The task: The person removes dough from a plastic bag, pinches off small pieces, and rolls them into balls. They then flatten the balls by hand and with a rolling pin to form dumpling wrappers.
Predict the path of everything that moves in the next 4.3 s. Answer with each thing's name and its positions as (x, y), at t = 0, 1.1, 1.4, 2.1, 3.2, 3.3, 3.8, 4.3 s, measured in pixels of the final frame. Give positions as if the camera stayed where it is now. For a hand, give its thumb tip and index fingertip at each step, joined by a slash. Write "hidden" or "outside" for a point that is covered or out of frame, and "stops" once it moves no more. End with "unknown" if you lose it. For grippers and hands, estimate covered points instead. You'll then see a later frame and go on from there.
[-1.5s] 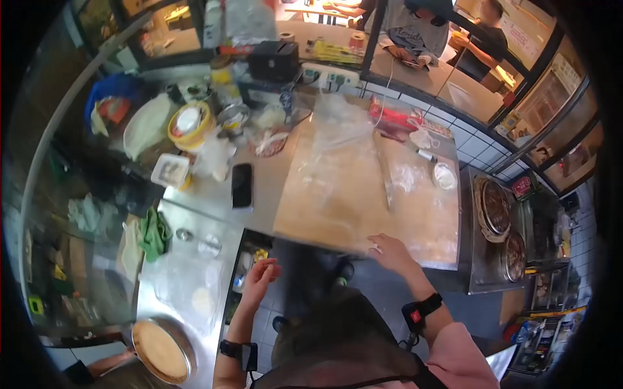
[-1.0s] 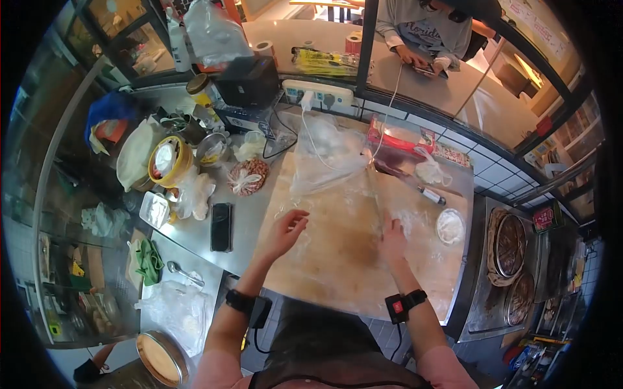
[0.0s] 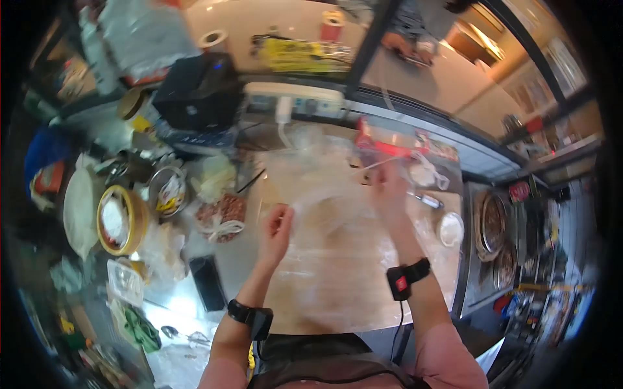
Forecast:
large clear plastic bag: (323, 180) (334, 208) (327, 204) (297, 196) stops
small clear plastic bag: (426, 173) (426, 173) (419, 171) (398, 274) (359, 308) (358, 310) (354, 306) (356, 324)
left hand: (290, 209)/(293, 216) (300, 230)/(300, 219) (352, 242)/(360, 224) (386, 273)/(390, 261) (346, 308)/(346, 305) (350, 310)/(350, 306) (349, 309)/(349, 306) (352, 336)/(331, 337)
right hand: (370, 172)/(378, 160) (424, 185)/(425, 176) (423, 168)/(431, 162) (403, 262)/(399, 254) (371, 305)/(371, 299) (367, 309)/(367, 305) (363, 302)/(365, 295) (391, 311)/(392, 307)

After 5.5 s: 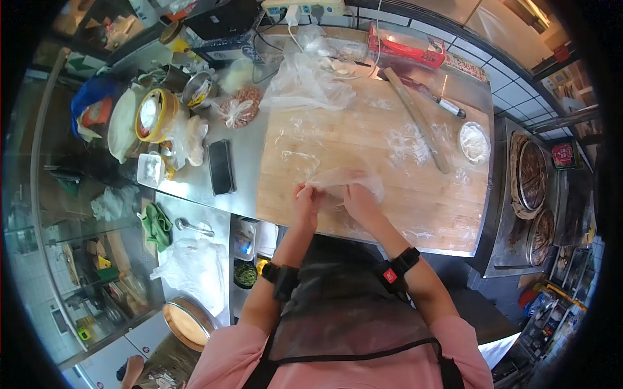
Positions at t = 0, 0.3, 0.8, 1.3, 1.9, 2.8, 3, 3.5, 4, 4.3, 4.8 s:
small clear plastic bag: (343, 183) (366, 194) (357, 182) (348, 176) (347, 186) (343, 187) (330, 182) (274, 120) (278, 129) stops
left hand: (310, 184)/(312, 183) (374, 183)/(376, 179) (347, 160)/(352, 155) (348, 149)/(352, 144) (342, 175)/(343, 166) (342, 179)/(344, 171) (331, 167)/(331, 162) (289, 116)/(272, 106) (369, 173)/(373, 154) (376, 171)/(378, 151) (364, 167)/(361, 144)
right hand: (341, 194)/(342, 195) (371, 179)/(358, 178) (396, 183)/(374, 174) (375, 177)/(357, 166) (365, 183)/(357, 170) (363, 175)/(357, 171) (373, 174)/(366, 171) (387, 158)/(390, 145) (455, 149)/(457, 138) (468, 143)/(467, 140) (402, 149)/(400, 138)

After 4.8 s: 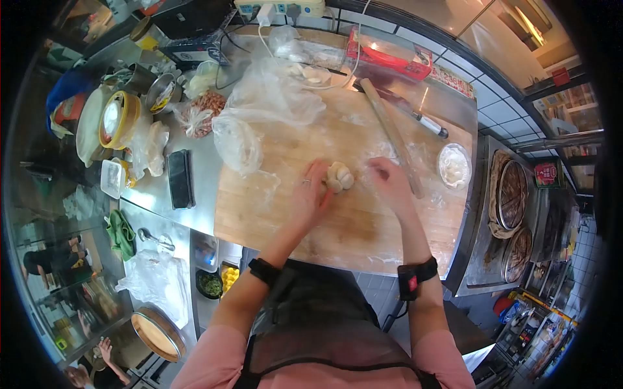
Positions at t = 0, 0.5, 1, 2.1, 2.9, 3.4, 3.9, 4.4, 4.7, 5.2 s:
small dough piece: hidden hidden hidden hidden hidden (325, 183) (309, 181) stops
small dough piece: hidden hidden hidden hidden hidden hidden (317, 209) (330, 184) stops
small dough piece: hidden hidden hidden hidden hidden hidden hidden (304, 215) (324, 205) (328, 202)
small dough piece: hidden hidden hidden hidden hidden hidden (286, 204) (293, 218) (290, 209) (290, 204)
left hand: (329, 190)/(327, 165) (289, 220)/(291, 204) (303, 209)/(303, 192) (293, 198)/(298, 196) (298, 218)/(302, 204) (285, 213)/(290, 202) (283, 209)/(284, 200) (290, 224)/(292, 206) (286, 220)/(289, 202) (280, 199)/(279, 187)
right hand: (373, 173)/(371, 160) (369, 189)/(377, 168) (332, 215)/(334, 193) (313, 205)/(312, 195) (303, 214)/(307, 197) (327, 200)/(326, 183) (308, 221)/(308, 212) (304, 216)/(304, 209) (320, 206)/(318, 197) (355, 207)/(356, 203)

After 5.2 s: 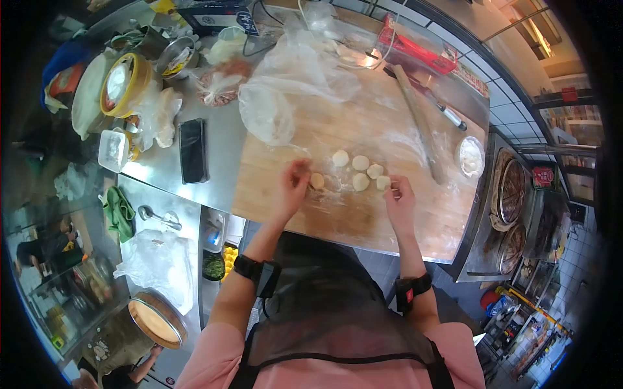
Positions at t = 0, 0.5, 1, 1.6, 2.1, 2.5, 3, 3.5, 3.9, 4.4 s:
small dough piece: (384, 182) (388, 167) (388, 167) (388, 167) (388, 165) (343, 194) (351, 198) (359, 202) (365, 206) hidden
left hand: (308, 175)/(308, 162) (325, 186)/(321, 182) (320, 217)/(355, 168) (309, 191)/(338, 178) (302, 169)/(304, 158) (319, 168)/(341, 161) (294, 185)/(333, 163) (312, 188)/(343, 172) (347, 203)/(354, 190) (330, 195)/(331, 185)
right hand: (384, 187)/(385, 183) (334, 188)/(335, 176) (300, 218)/(303, 175) (291, 248)/(288, 196) (390, 171)/(394, 160) (347, 201)/(353, 193) (287, 246)/(286, 190) (290, 242)/(285, 191) (375, 184)/(355, 161) (362, 189)/(370, 179)

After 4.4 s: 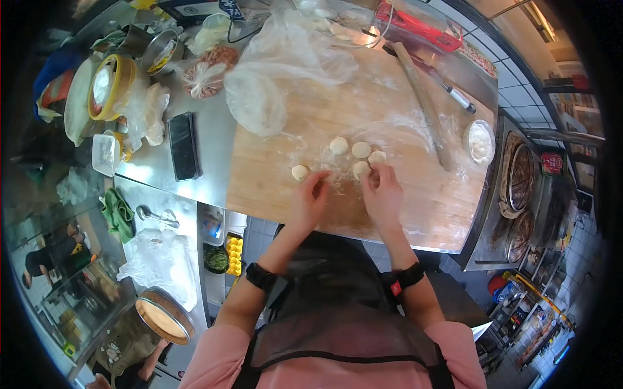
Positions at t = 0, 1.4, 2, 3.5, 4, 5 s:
small dough piece: (361, 170) (333, 188) (339, 205) (338, 199) (328, 207) hidden
left hand: (329, 186)/(330, 175) (343, 189)/(341, 181) (330, 171)/(357, 170) (345, 196)/(341, 197) (320, 177)/(345, 185) (331, 195)/(359, 184)
right hand: (364, 179)/(372, 167) (390, 200)/(385, 199) (348, 213)/(352, 204) (356, 208)/(358, 204) (381, 186)/(388, 168) (306, 242)/(308, 188)

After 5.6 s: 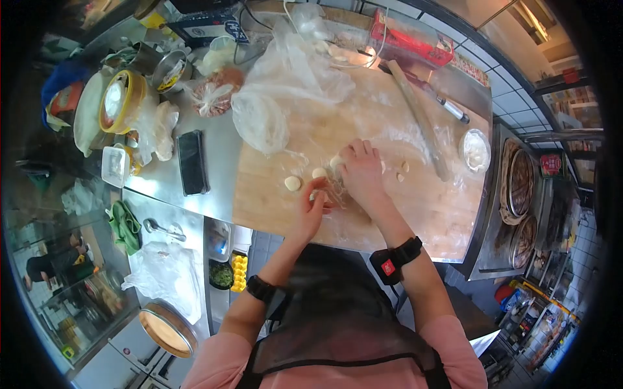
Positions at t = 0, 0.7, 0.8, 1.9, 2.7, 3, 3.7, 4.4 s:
small dough piece: (338, 162) (350, 200) (351, 205) (358, 198) hidden hidden (312, 184) (312, 184)
small dough piece: (360, 164) (360, 164) (360, 164) (360, 164) (360, 164) (360, 164) (348, 190) (346, 212)
left hand: (323, 193)/(324, 179) (355, 201)/(360, 202) (359, 205)/(363, 208) (349, 191)/(360, 186) (344, 195)/(365, 173) (347, 202)/(366, 182) (336, 185)/(338, 179) (357, 214)/(353, 207)
right hand: (343, 162)/(346, 152) (362, 206)/(362, 197) (366, 210)/(362, 203) (380, 200)/(377, 189) (326, 238)/(330, 179) (328, 253)/(326, 200) (353, 191)/(354, 182) (361, 217)/(362, 210)

